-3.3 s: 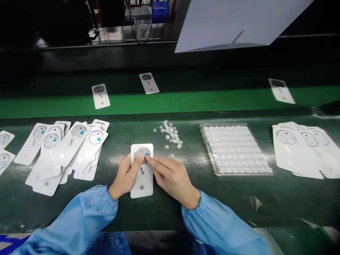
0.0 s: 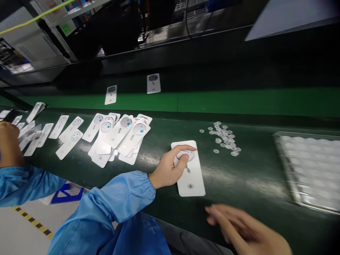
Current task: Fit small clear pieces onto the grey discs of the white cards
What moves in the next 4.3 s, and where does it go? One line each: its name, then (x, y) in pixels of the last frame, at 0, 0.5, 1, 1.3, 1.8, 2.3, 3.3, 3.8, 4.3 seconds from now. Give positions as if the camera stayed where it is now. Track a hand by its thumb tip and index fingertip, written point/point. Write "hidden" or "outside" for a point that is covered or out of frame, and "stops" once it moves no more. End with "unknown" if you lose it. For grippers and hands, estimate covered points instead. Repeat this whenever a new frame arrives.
white card with grey disc: (189, 169) (193, 169) (194, 173) (195, 173) (194, 173) (190, 172) (183, 77) stops
white card with grey disc: (154, 84) (154, 84) (154, 84) (154, 84) (154, 84) (154, 84) (117, 84) hidden hidden
small clear round piece: (208, 209) (205, 168) (206, 171) (203, 164) (201, 161) hidden hidden hidden hidden
left hand: (185, 154)/(195, 150) (205, 172)/(209, 164) (205, 174)/(213, 168) (199, 171)/(201, 147) (200, 170)/(191, 135) (199, 167)/(178, 132) (124, 81)/(118, 78) unknown
right hand: (212, 202)/(207, 199) (209, 167)/(206, 177) (210, 169)/(206, 178) (207, 166)/(203, 170) (203, 164)/(200, 167) (198, 163)/(197, 163) (189, 88)/(190, 95) (196, 131)/(190, 128) (195, 158)/(192, 159)

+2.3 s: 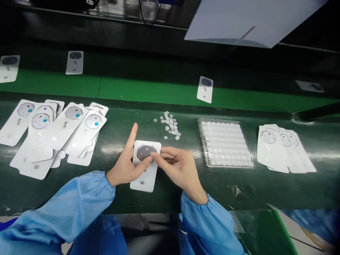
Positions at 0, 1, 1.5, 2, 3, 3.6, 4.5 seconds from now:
white card with grey disc: (146, 166) (136, 64) stops
white card with grey disc: (75, 62) (34, 42) hidden hidden (141, 163) (143, 164) (151, 161)
left hand: (153, 159)/(134, 125) (63, 55)/(54, 49) unknown
right hand: (152, 155)/(151, 154) (143, 78)/(145, 86) (149, 124)/(145, 121) (150, 149)/(147, 150) (154, 156)/(142, 150) (153, 149)/(148, 150) unknown

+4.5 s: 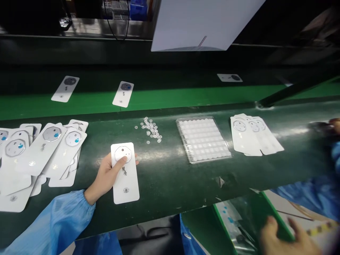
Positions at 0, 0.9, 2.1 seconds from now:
white card with grey disc: (125, 173) (126, 171) (127, 179)
left hand: (129, 157)/(130, 152) (127, 156)/(124, 143) (139, 177)/(143, 171)

